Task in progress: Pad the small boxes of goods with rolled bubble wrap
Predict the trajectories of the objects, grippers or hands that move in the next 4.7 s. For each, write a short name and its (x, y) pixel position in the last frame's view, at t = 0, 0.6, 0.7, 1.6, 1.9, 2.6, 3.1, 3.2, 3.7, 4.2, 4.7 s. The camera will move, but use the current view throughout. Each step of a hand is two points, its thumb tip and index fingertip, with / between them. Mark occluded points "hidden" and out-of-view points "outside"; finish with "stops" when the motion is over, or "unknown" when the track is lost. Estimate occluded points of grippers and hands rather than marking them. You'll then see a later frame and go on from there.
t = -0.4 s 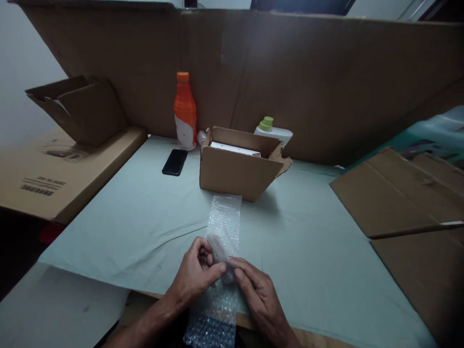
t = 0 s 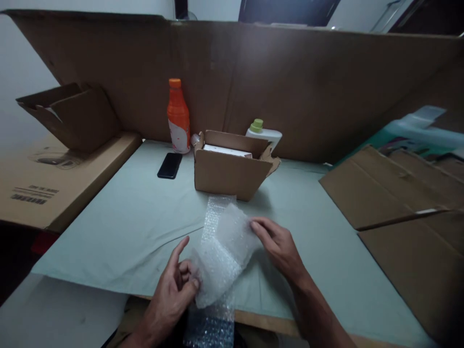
long bubble wrap strip: (215, 280) (215, 280) (215, 280) (211, 279) (214, 264) (218, 258) (216, 258) (215, 270) (213, 253) (231, 292) (274, 243)
short bubble wrap sheet: (223, 253) (219, 257) (221, 256) (215, 257) (217, 247) (218, 251) (216, 253) (216, 266) (215, 250) (227, 290) (265, 250)
left hand: (202, 280)/(185, 242) (196, 293)/(203, 289) (199, 305)/(211, 288) (175, 325)/(210, 288) (184, 339)/(205, 279) (202, 297)/(213, 270) (203, 283)/(212, 264) (202, 292)/(212, 271) (196, 265)/(185, 240) (218, 296)/(218, 250) (218, 162)/(227, 150)
right hand: (251, 225)/(243, 228) (234, 212)/(230, 204) (234, 211)/(230, 204) (252, 344)/(226, 327) (232, 295)/(224, 284) (228, 291)/(217, 281) (225, 293)/(215, 279) (225, 288)/(218, 274) (222, 267)/(216, 253) (236, 295)/(226, 269) (269, 247)/(263, 243)

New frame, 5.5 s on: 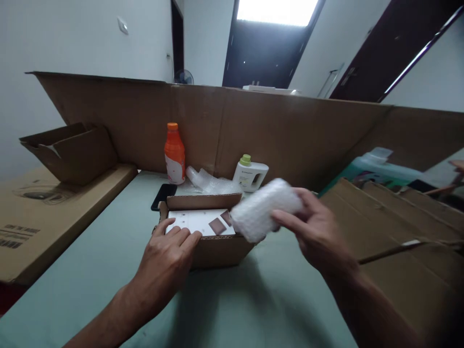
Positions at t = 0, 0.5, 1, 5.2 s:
long bubble wrap strip: (264, 210) (240, 213) (232, 216) hidden
short bubble wrap sheet: (264, 210) (240, 213) (232, 216) hidden
small cardboard box with white package: (207, 232) (205, 236) (204, 236) (81, 154)
left hand: (188, 241)/(201, 238) (189, 242)/(196, 247) (188, 242)/(197, 244) (89, 185)/(40, 170)
right hand: (274, 208)/(276, 197) (240, 221)/(246, 214) (238, 227)/(241, 224) (141, 230)/(141, 216)

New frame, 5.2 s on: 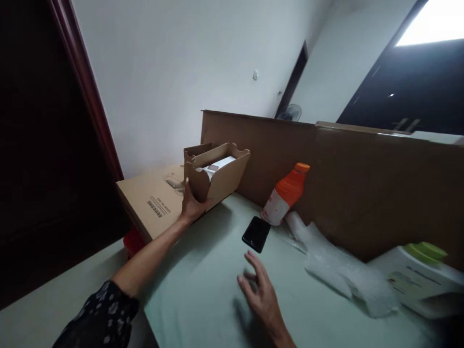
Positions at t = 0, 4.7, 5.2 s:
small cardboard box with white package: (216, 174) (222, 184) (222, 184)
left hand: (210, 199)/(189, 177) outside/(307, 332) outside/(289, 347)
right hand: (241, 271)/(243, 253) (446, 320)/(420, 305) outside

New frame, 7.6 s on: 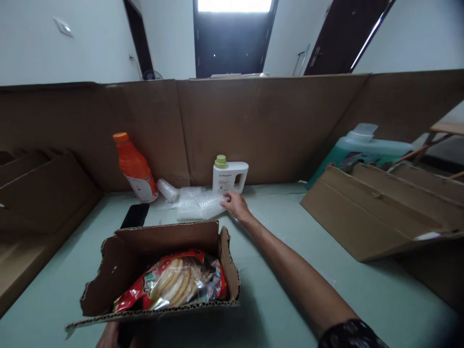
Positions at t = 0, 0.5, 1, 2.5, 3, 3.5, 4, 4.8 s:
small cardboard box with snack bags: hidden hidden (171, 263) (205, 218) (205, 218) (207, 218) (203, 210) (203, 210)
long bubble wrap strip: (207, 206) (254, 235) (254, 235) (272, 262) (260, 317) (255, 345) outside outside
right hand: (219, 197)/(222, 197) (310, 239)/(305, 239) (229, 298)/(221, 252) (324, 304)/(297, 278) outside (240, 242)/(238, 221) (266, 276)/(258, 260) (223, 295)/(214, 281)

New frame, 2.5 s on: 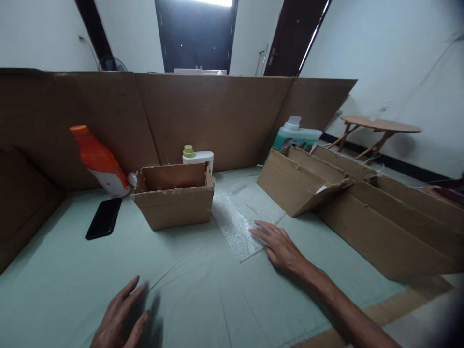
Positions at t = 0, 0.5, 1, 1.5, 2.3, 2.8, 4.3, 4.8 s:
clear bubble wrap sheet: (260, 211) (260, 211) (260, 211) (260, 211) (260, 211) (241, 216) (221, 269) outside
long bubble wrap strip: (236, 227) (222, 262) (219, 281) (217, 285) (186, 326) (192, 329) outside outside
left hand: (143, 309)/(147, 287) (163, 319)/(168, 294) (155, 217)/(146, 202) (191, 308)/(192, 273) outside outside/(191, 346) outside outside
right hand: (267, 246)/(251, 233) (235, 309)/(220, 310) (208, 213)/(206, 198) (229, 236)/(224, 226) (196, 255)/(188, 247) (255, 250)/(250, 241) (233, 307)/(222, 301) outside

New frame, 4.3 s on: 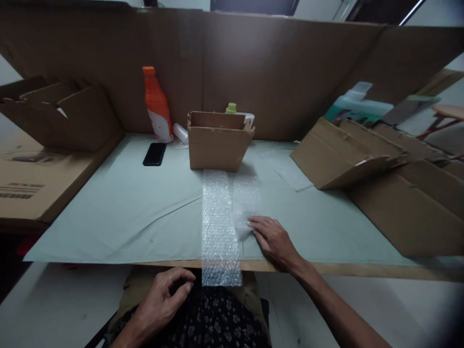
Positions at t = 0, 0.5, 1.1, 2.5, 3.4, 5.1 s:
clear bubble wrap sheet: (247, 206) (218, 256) (221, 267) (221, 221) (217, 221) (241, 201)
long bubble wrap strip: (219, 227) (219, 227) (215, 224) (213, 206) (211, 204) (242, 199)
left hand: (192, 281)/(196, 283) (192, 282)/(191, 289) (194, 291)/(202, 257) (204, 259)/(218, 243) (204, 230)/(208, 218) (208, 139)/(213, 118)
right hand: (254, 227)/(245, 224) (243, 287)/(226, 285) (260, 276)/(236, 263) (232, 233)/(244, 209) (230, 238)/(226, 226) (245, 209)/(242, 201)

